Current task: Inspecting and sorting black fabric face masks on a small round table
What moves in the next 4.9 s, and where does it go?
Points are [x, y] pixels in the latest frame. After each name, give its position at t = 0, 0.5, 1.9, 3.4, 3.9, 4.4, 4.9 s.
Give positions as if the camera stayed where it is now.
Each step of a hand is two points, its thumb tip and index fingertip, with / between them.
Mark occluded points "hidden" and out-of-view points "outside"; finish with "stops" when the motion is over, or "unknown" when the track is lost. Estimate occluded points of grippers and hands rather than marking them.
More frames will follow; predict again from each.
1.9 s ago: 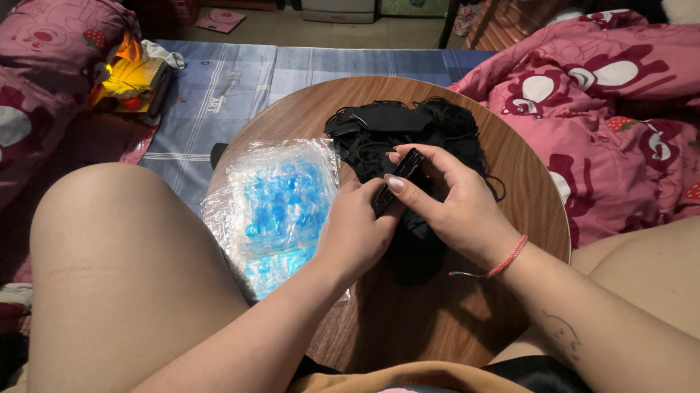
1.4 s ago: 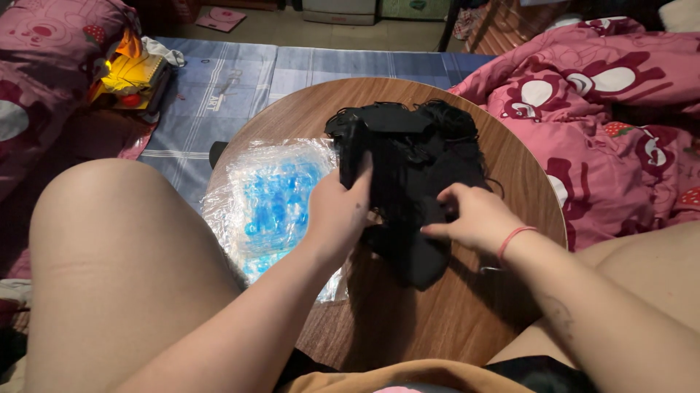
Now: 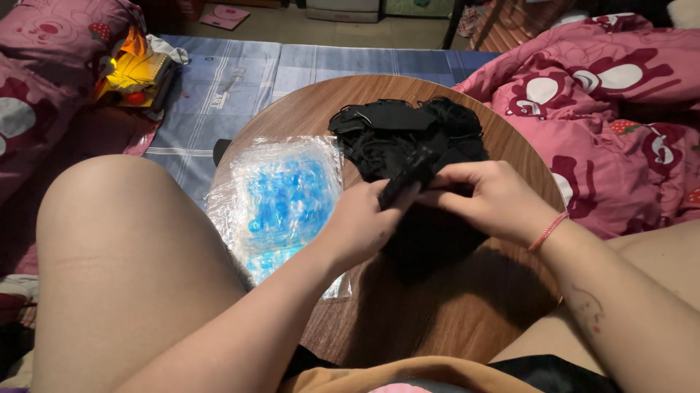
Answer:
stack of black face masks: [405, 179] [366, 162] [408, 200] [352, 156] stops
black face mask: [435, 218] [429, 168] [415, 201] hidden hidden hidden hidden
left hand: [417, 191]/[405, 204] [386, 145]/[389, 175] [435, 181]/[423, 216] [346, 130]/[360, 173] [351, 131]/[367, 172] stops
right hand: [424, 199]/[423, 191] [440, 167]/[447, 152] [420, 170]/[415, 153] [427, 235]/[444, 204] stops

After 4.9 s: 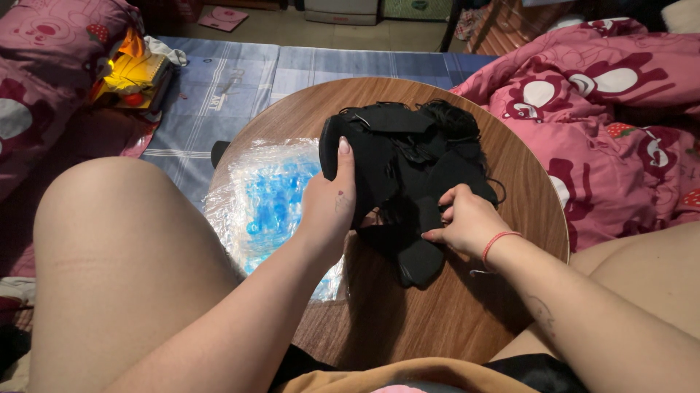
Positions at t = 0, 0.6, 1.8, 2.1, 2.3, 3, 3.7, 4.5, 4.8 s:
stack of black face masks: [352, 162] [351, 161] [367, 171] [401, 190] [407, 190] [408, 200] [408, 178] stops
black face mask: [451, 191] [449, 194] [428, 157] [417, 188] [413, 190] [414, 200] hidden hidden hidden
left hand: [349, 135]/[367, 176] [343, 135]/[363, 177] [384, 138]/[384, 182] [419, 157]/[409, 191] [420, 162]/[412, 196] [426, 177]/[419, 209] [408, 211]/[404, 188] [415, 200]/[405, 191] [413, 199]/[403, 191]
right hand: [428, 240]/[444, 208] [427, 241]/[440, 226] [449, 147]/[453, 140] [429, 154]/[423, 137] [426, 156]/[420, 138] [422, 161]/[416, 150] [395, 164]/[404, 140] stops

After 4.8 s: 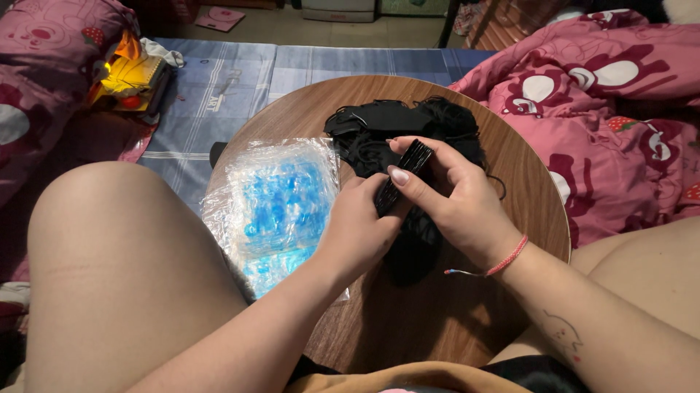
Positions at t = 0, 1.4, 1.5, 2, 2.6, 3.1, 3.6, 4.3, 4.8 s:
stack of black face masks: [402, 177] [404, 177] [407, 180] [418, 181] [414, 186] [413, 189] [410, 191] [407, 203] [393, 221]
clear plastic bag with blue print: [279, 203] [279, 203] [279, 203] [286, 201] [299, 195] [304, 191] [290, 198] [358, 146] [378, 148]
left hand: [409, 199]/[399, 191] [418, 204]/[405, 211] [420, 200]/[408, 213] [265, 169]/[232, 187] [274, 189]/[237, 199] [273, 179]/[254, 199] [226, 166]/[222, 182] [309, 126]/[336, 136] [359, 173]/[367, 173]
right hand: [391, 170]/[396, 137] [403, 171]/[400, 154] [412, 171]/[406, 165] [440, 153]/[436, 153] [432, 162]/[429, 163] [427, 165]/[423, 165] [423, 166]/[420, 166] [417, 165]/[411, 172] [401, 201]/[384, 183]

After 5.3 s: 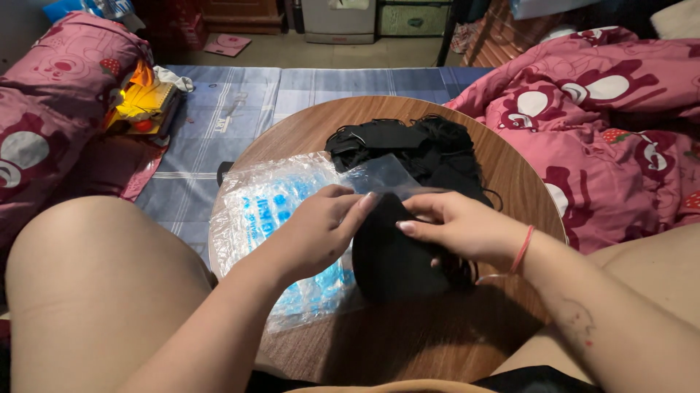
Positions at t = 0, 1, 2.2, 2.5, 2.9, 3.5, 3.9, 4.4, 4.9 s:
stack of black face masks: [398, 249] [394, 200] [360, 165] [380, 176] [410, 199] [396, 175] [413, 175] hidden hidden
clear plastic bag with blue print: [374, 188] [394, 198] [354, 162] [382, 171] [408, 179] [391, 170] [408, 167] hidden hidden
left hand: [373, 200]/[380, 197] [450, 249]/[464, 212] [330, 150]/[338, 164] [387, 181]/[388, 193] [407, 200]/[396, 208] [388, 177]/[384, 183] [377, 167]/[379, 182] [340, 172]/[359, 179] [340, 189]/[359, 195]
right hand: [402, 228]/[389, 216] [415, 198]/[410, 194] [465, 136]/[440, 152] [411, 164]/[394, 169] [410, 176]/[404, 168] [463, 142]/[443, 161] [444, 165]/[442, 160] outside outside

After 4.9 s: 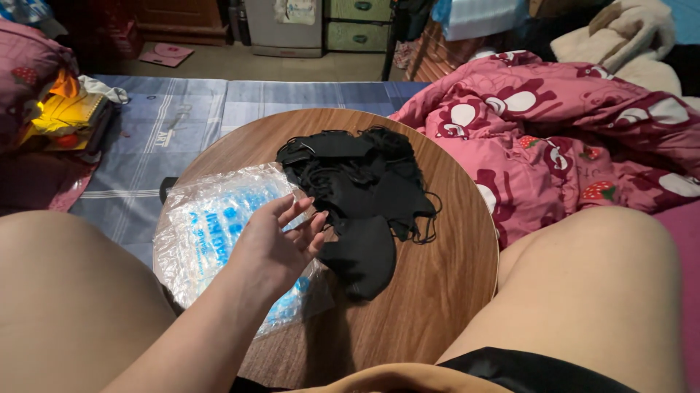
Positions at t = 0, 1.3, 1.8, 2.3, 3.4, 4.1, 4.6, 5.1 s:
small stack of black face masks: [361, 257] [361, 257] [361, 257] [361, 257] [361, 257] [337, 254] [321, 225] [313, 241]
left hand: [291, 198]/[310, 203] [290, 203]/[308, 206] [300, 206]/[316, 208] [424, 239]/[425, 241] [422, 266]/[410, 271] [298, 254]/[285, 260] [293, 249]/[279, 265] [356, 251]/[349, 250]
right hand: [685, 257]/outside [612, 240]/[618, 226] unknown

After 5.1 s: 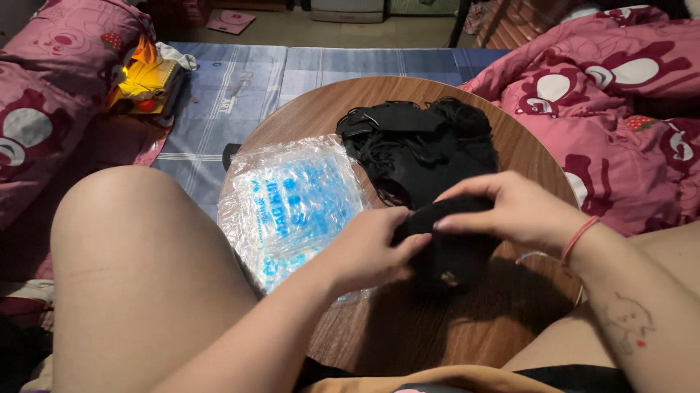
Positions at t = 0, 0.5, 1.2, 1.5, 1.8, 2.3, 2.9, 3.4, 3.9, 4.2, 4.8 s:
small stack of black face masks: [446, 235] [432, 245] [423, 256] stops
black face mask: hidden [429, 238] [454, 194] [455, 176] [413, 204] [338, 161] [333, 159] [336, 162] [393, 190] [395, 193] [397, 196]
black face mask: hidden hidden [424, 246] [424, 246] [424, 246] [418, 241] [412, 242] [417, 223] [424, 194] [421, 197] [422, 202]
left hand: [427, 235]/[416, 233] [402, 251]/[376, 273] [389, 220]/[379, 243] [389, 198]/[387, 226] [413, 166]/[412, 203] [332, 151]/[348, 174] [325, 154]/[344, 173] [330, 155]/[347, 177] [416, 167]/[426, 205] [420, 175]/[428, 207] [426, 182]/[429, 215]
right hand: [443, 225]/[436, 210] [439, 208]/[441, 184] [472, 178]/[482, 175] [479, 150]/[487, 156] [436, 180]/[437, 171] [419, 235]/[431, 207] [412, 253]/[425, 210] [424, 209]/[432, 195] [427, 162]/[425, 151] [425, 167]/[423, 149] [426, 172]/[421, 154]

